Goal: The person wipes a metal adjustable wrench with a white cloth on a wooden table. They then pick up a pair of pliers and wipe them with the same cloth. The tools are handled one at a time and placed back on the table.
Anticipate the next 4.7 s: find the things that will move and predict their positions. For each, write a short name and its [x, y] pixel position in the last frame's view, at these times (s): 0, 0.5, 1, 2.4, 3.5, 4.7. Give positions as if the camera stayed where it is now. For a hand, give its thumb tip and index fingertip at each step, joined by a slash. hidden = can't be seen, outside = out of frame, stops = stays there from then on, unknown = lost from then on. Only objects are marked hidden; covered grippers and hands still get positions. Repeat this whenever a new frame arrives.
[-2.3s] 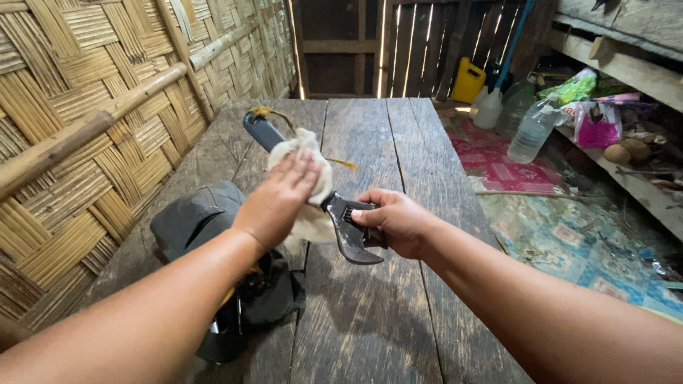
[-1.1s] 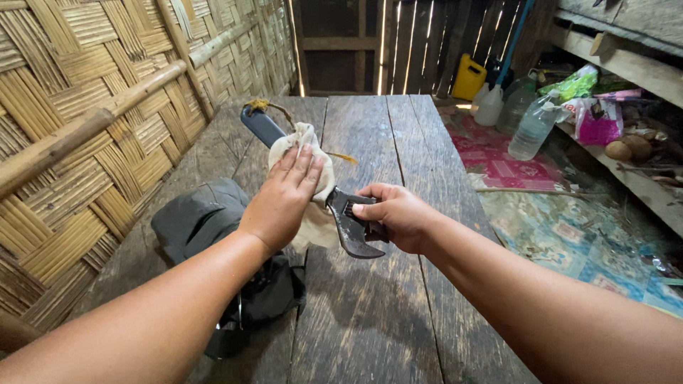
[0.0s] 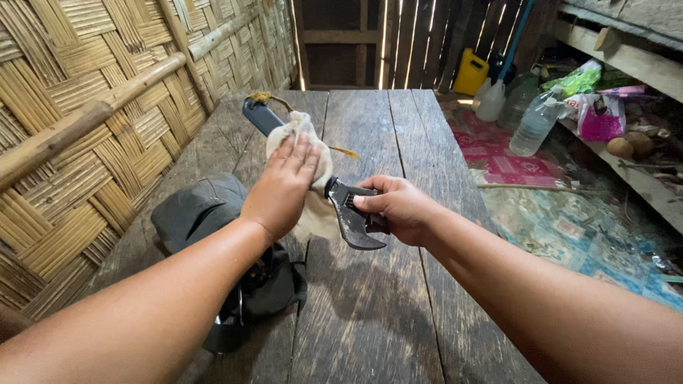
white cloth: [304, 165] [288, 145] [306, 168] [307, 196] [323, 180] [304, 173]
left hand: [300, 178]/[316, 144] [278, 154]/[292, 120] [296, 174]/[306, 137] [301, 174]/[329, 156] [299, 149]/[313, 132] [307, 178]/[305, 175]
right hand: [358, 199]/[354, 195] [358, 193]/[356, 190] [362, 189]/[361, 184] [366, 193]/[368, 177] [373, 183]/[376, 173] [368, 180]/[357, 152]

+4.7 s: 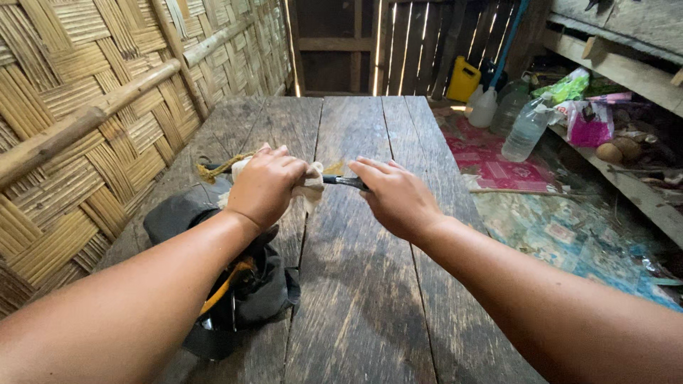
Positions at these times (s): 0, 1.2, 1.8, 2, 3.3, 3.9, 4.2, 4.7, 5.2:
black-handled adjustable wrench with yellow cord: [304, 178] [312, 181] [313, 186] [313, 189] [326, 189] [339, 190] [337, 195] [341, 192] [344, 192]
white cloth: [299, 179] [323, 196] [281, 188] [317, 206] [330, 208] [335, 209] [329, 216] [333, 211] [340, 218]
left hand: [301, 184]/[299, 181] [318, 200]/[334, 170] [278, 193]/[296, 163] [317, 202]/[330, 174] [316, 168]/[274, 134] [337, 175]/[325, 133] [333, 181]/[328, 138] [338, 173]/[340, 131] [336, 170]/[340, 130]
right hand: [362, 186]/[351, 158] [349, 201]/[356, 178] [357, 206]/[362, 182] [355, 209]/[360, 183] [365, 225]/[375, 203] [357, 239]/[366, 206] [349, 243]/[356, 209] [355, 237]/[358, 208] [365, 177]/[365, 185]

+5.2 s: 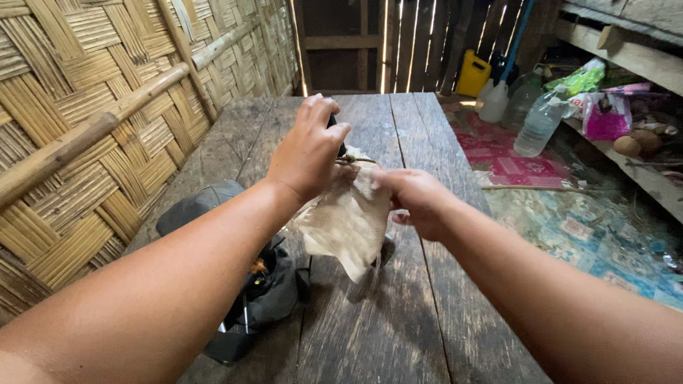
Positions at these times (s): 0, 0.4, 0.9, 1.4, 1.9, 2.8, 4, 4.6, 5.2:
black-handled adjustable wrench with yellow cord: [352, 192] [358, 193] [361, 192] [360, 191] [360, 189] [359, 187] [370, 189] stops
white cloth: [348, 219] [403, 201] [390, 151] [370, 173] [402, 203] [412, 200] [391, 178] [396, 181] [399, 179]
left hand: [344, 170]/[347, 129] [357, 176]/[355, 124] [355, 141]/[365, 107] [352, 134]/[362, 93] [349, 147]/[363, 104] [348, 182]/[376, 121] [356, 144]/[396, 83] [351, 145]/[346, 154] [306, 127]/[320, 121]
right hand: [373, 177]/[373, 185] [403, 148]/[404, 153] [404, 98]/[403, 97] [363, 146]/[364, 121] [395, 166]/[384, 163] [421, 165]/[420, 159] [361, 138]/[358, 132] [365, 138]/[363, 127] [369, 139]/[367, 130]

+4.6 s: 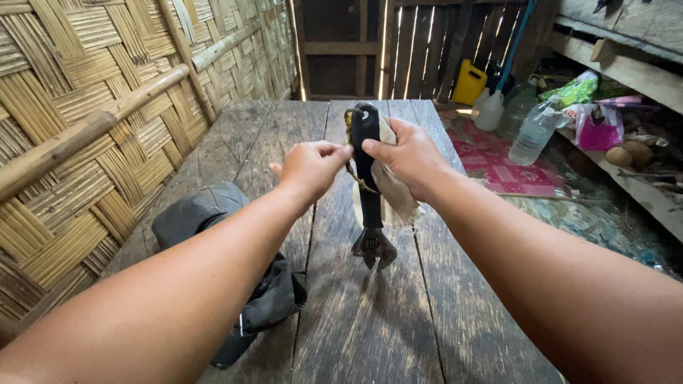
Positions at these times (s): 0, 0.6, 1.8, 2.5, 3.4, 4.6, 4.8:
white cloth: [394, 187] [396, 185] [405, 187] [397, 189] [392, 166] [374, 172] [381, 162]
left hand: [349, 149]/[344, 159] [305, 131]/[319, 125] [303, 114]/[309, 124] [360, 139]/[369, 89] [342, 141]/[355, 92] [323, 157]/[340, 96] [328, 155]/[338, 98]
right hand: [364, 143]/[361, 132] [367, 144]/[365, 135] [377, 143]/[377, 135] [371, 145]/[378, 131] [371, 193]/[352, 158] [371, 205]/[344, 174] [369, 201]/[337, 169]

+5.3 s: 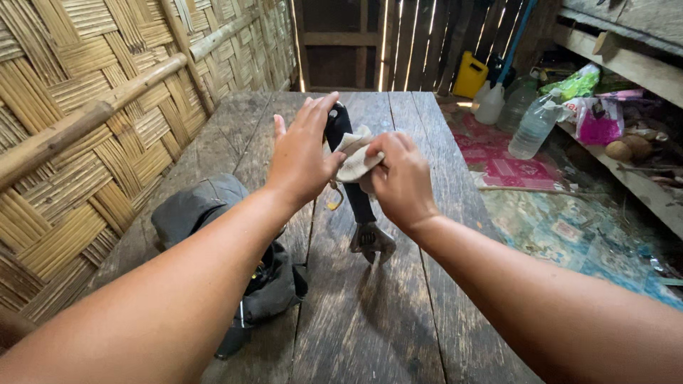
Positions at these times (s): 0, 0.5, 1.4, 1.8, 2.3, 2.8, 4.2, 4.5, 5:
white cloth: [360, 160] [350, 160] [355, 189] [344, 186] [340, 155] [343, 160] [345, 158] [347, 149] [341, 166]
left hand: [342, 158]/[332, 96] [340, 155]/[332, 97] [315, 148]/[329, 96] [317, 149]/[329, 97] [316, 149]/[328, 98] [317, 145]/[330, 96] [323, 147]/[327, 99] [328, 138]/[329, 99] [332, 139]/[326, 102]
right hand: [377, 164]/[375, 155] [364, 154]/[350, 101] [378, 213]/[337, 178] [367, 188]/[351, 140] [354, 156]/[356, 113] [349, 172]/[342, 125] [350, 161]/[352, 152] [349, 147]/[353, 134] [341, 172]/[351, 161]

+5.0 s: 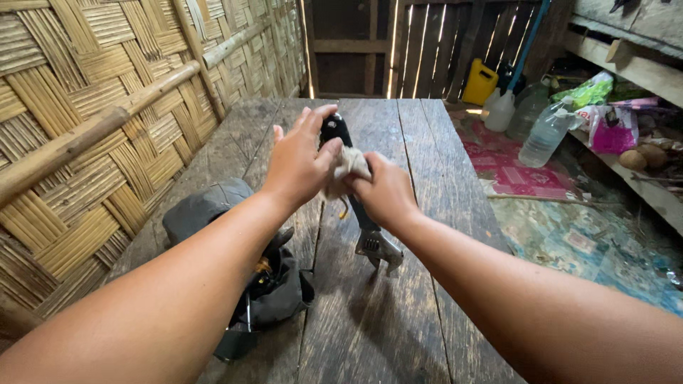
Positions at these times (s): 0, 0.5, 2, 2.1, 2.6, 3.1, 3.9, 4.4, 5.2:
black-handled adjustable wrench with yellow cord: [355, 195] [350, 190] [322, 191] [317, 195] [322, 184] [330, 181] [318, 193] [313, 195] [313, 198]
white cloth: [347, 171] [342, 205] [357, 216] [353, 226] [359, 229] [361, 224] [368, 215] [371, 198] [368, 218]
left hand: [338, 144]/[333, 107] [332, 151]/[325, 110] [312, 168]/[309, 178] [304, 168]/[301, 178] [304, 153]/[303, 161] [314, 187]/[342, 158] [327, 204]/[339, 190] [320, 211]/[322, 196] [315, 211]/[322, 198]
right hand: [347, 177]/[357, 166] [350, 218]/[350, 199] [366, 218]/[358, 214] [368, 230]/[362, 229] [365, 228]/[356, 224] [365, 220]/[353, 218] [381, 215]/[372, 214] [379, 204]/[373, 196] [377, 229]/[366, 215]

